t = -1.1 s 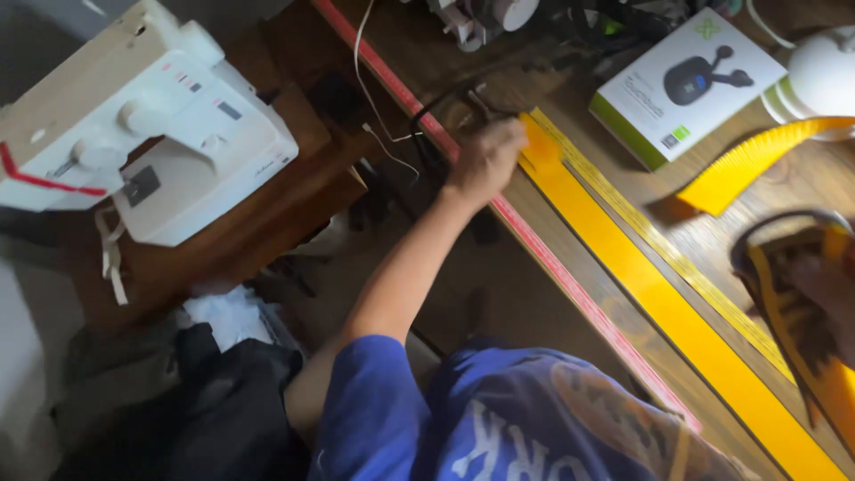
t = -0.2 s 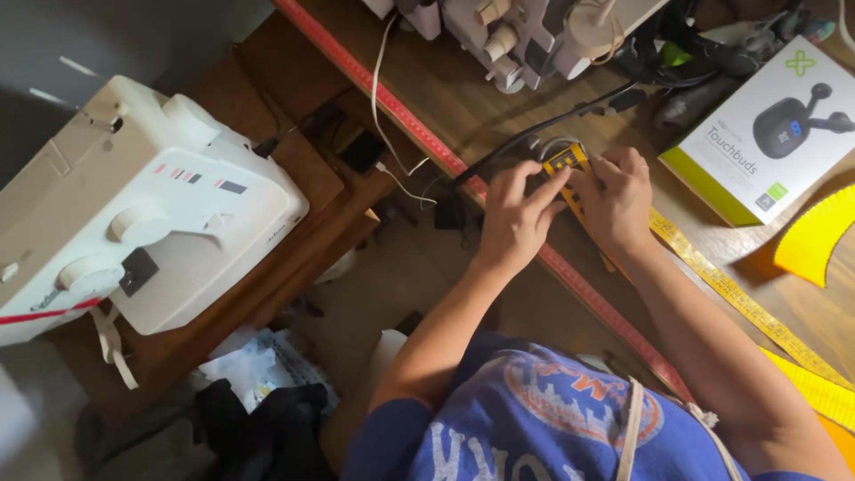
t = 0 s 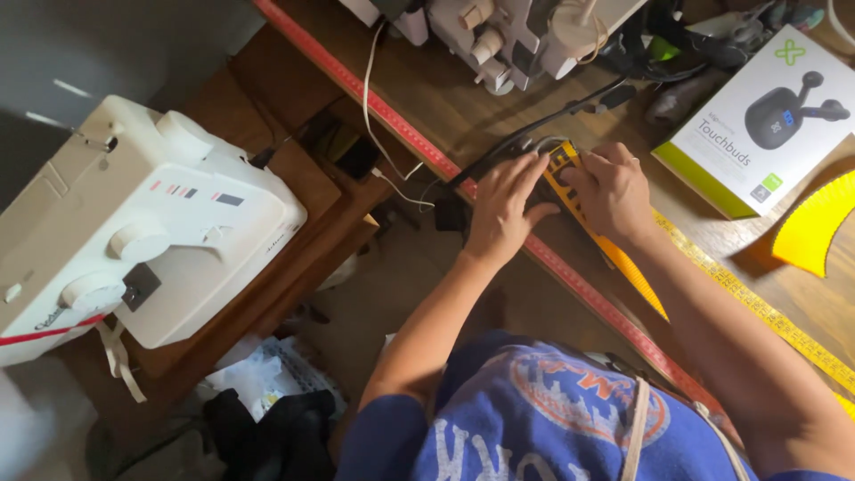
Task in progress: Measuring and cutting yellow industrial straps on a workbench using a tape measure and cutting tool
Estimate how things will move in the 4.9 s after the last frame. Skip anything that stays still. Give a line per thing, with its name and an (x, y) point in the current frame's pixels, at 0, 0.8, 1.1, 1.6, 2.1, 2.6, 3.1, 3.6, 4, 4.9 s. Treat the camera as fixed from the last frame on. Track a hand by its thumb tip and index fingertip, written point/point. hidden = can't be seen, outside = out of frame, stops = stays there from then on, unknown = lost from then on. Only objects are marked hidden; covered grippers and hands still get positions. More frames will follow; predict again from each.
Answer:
yellow strap with black lettering and metal hook: (608, 247) (590, 253) (573, 216) (574, 206) (594, 215) (600, 218) (605, 223) (606, 237) (696, 291) (764, 410)
left hand: (558, 207)/(551, 156) (540, 196)/(574, 160) (533, 208)/(572, 166) (542, 211)/(571, 166) (542, 215)/(568, 167) (540, 213)/(574, 165) (555, 215)/(579, 174) (546, 232)/(588, 200) (554, 237)/(574, 212) (611, 277)/(591, 282)
right hand: (562, 171)/(579, 170) (577, 214)/(607, 190) (561, 231)/(609, 201) (576, 240)/(581, 203) (582, 247)/(594, 202) (597, 241)/(610, 192) (607, 243)/(613, 202) (617, 259)/(626, 214) (623, 271)/(631, 239) (637, 318)/(645, 312)

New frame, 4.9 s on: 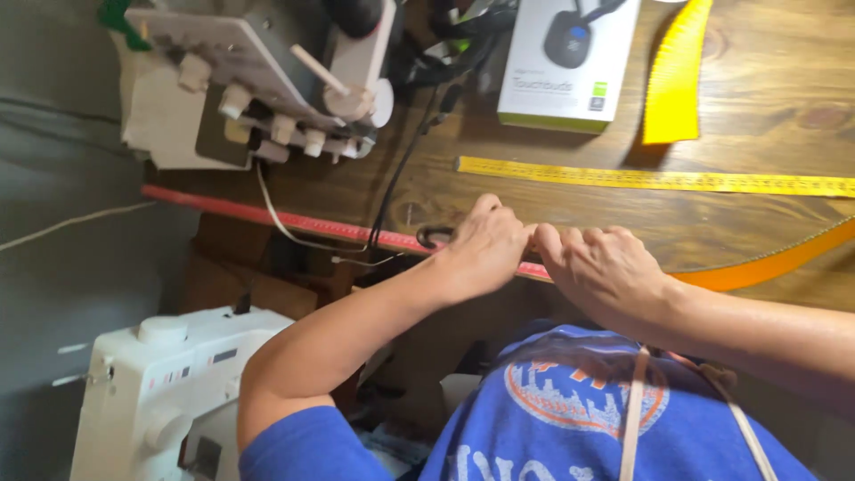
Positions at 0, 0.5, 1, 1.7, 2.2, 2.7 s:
yellow strap with black lettering and metal hook: (715, 278) outside outside outside outside outside
left hand: (527, 238)/(519, 249) (793, 382)/(778, 318) outside unknown
right hand: (560, 261)/(561, 253) (848, 317)/(811, 287) outside outside outside outside

